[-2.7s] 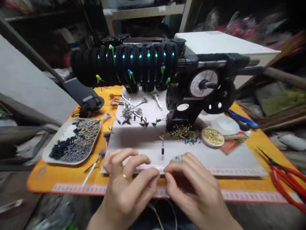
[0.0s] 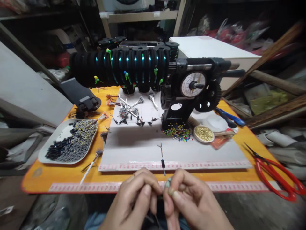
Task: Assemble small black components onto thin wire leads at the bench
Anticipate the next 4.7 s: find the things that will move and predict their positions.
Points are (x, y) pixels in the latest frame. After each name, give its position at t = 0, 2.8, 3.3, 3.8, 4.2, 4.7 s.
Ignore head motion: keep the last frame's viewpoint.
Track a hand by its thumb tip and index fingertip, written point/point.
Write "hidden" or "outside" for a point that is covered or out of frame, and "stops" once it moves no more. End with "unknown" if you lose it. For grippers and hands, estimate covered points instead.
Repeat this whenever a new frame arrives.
red-handled scissors: (267, 167) hidden hidden hidden (293, 171) (293, 171)
thin wire lead with black component: (163, 164) (148, 166) (147, 163) (156, 169) (153, 170) (157, 162)
left hand: (153, 186)/(163, 201) (162, 173)/(173, 178) (160, 169)/(169, 173) (170, 181)/(173, 190) (160, 180)/(168, 193) (154, 183)/(162, 175)

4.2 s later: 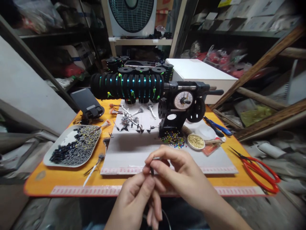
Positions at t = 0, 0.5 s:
thin wire lead with black component: (152, 170) (155, 164)
left hand: (157, 178)/(164, 193) (153, 183)/(160, 177)
right hand: (151, 160)/(149, 165) (153, 157)/(154, 170)

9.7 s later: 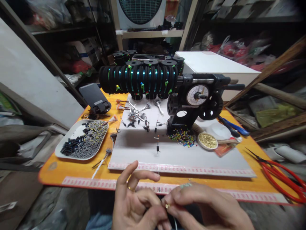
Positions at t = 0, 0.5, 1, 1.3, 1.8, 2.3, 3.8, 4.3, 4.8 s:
thin wire lead with black component: (158, 149) (156, 148) (155, 147) (154, 147) (154, 144) (156, 157) (161, 160) stops

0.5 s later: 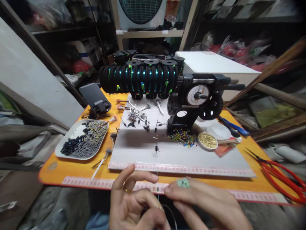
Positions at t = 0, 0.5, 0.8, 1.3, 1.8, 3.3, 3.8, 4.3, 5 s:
thin wire lead with black component: (156, 147) (155, 146) (154, 147) (154, 144) (156, 157) (161, 160) (163, 159) (162, 159) (165, 161)

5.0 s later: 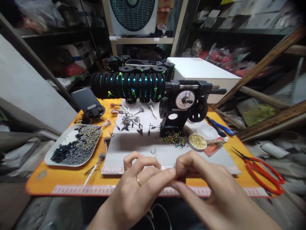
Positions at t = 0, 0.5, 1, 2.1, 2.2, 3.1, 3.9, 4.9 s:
thin wire lead with black component: (156, 164) (156, 165) (148, 160) (142, 160) (142, 160) (139, 162) (141, 159) (141, 159)
tiny brass fitting: hidden hidden hidden (159, 175) (158, 175) hidden (153, 174) (150, 174)
left hand: (157, 178)/(175, 172) (152, 179)/(165, 183) (153, 175)/(167, 175) (143, 175)/(150, 182) (143, 176)/(150, 181) (142, 177)/(149, 183) (146, 174)/(154, 180) (144, 172)/(147, 180)
right hand: (179, 177)/(179, 182) (178, 173)/(176, 178) (177, 173)/(176, 178) (177, 184)/(165, 178) (178, 182)/(170, 181) (174, 178)/(184, 179) (164, 176)/(165, 183) (152, 183)/(149, 186)

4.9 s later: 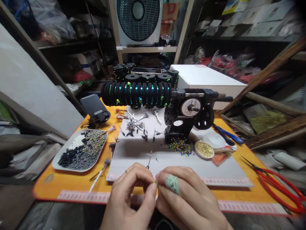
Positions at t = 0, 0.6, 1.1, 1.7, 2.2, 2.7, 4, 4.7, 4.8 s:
thin wire lead with black component: (148, 167) (148, 168) (152, 172) (143, 167) (143, 166) (148, 167) (158, 158) (152, 157) (158, 157)
left hand: (150, 181)/(154, 190) (149, 182)/(153, 189) (157, 176)/(149, 184) (145, 181)/(148, 184) (145, 183)/(152, 184) (152, 185)/(154, 193) (144, 181)/(153, 180) (145, 176)/(150, 179) (145, 176)/(150, 179)
right hand: (159, 193)/(156, 196) (161, 185)/(157, 191) (161, 180)/(153, 184) (160, 179)/(157, 183) (160, 179)/(159, 186) (157, 183)/(154, 190) (166, 180)/(161, 186) (165, 180)/(160, 181) (166, 180)/(162, 180)

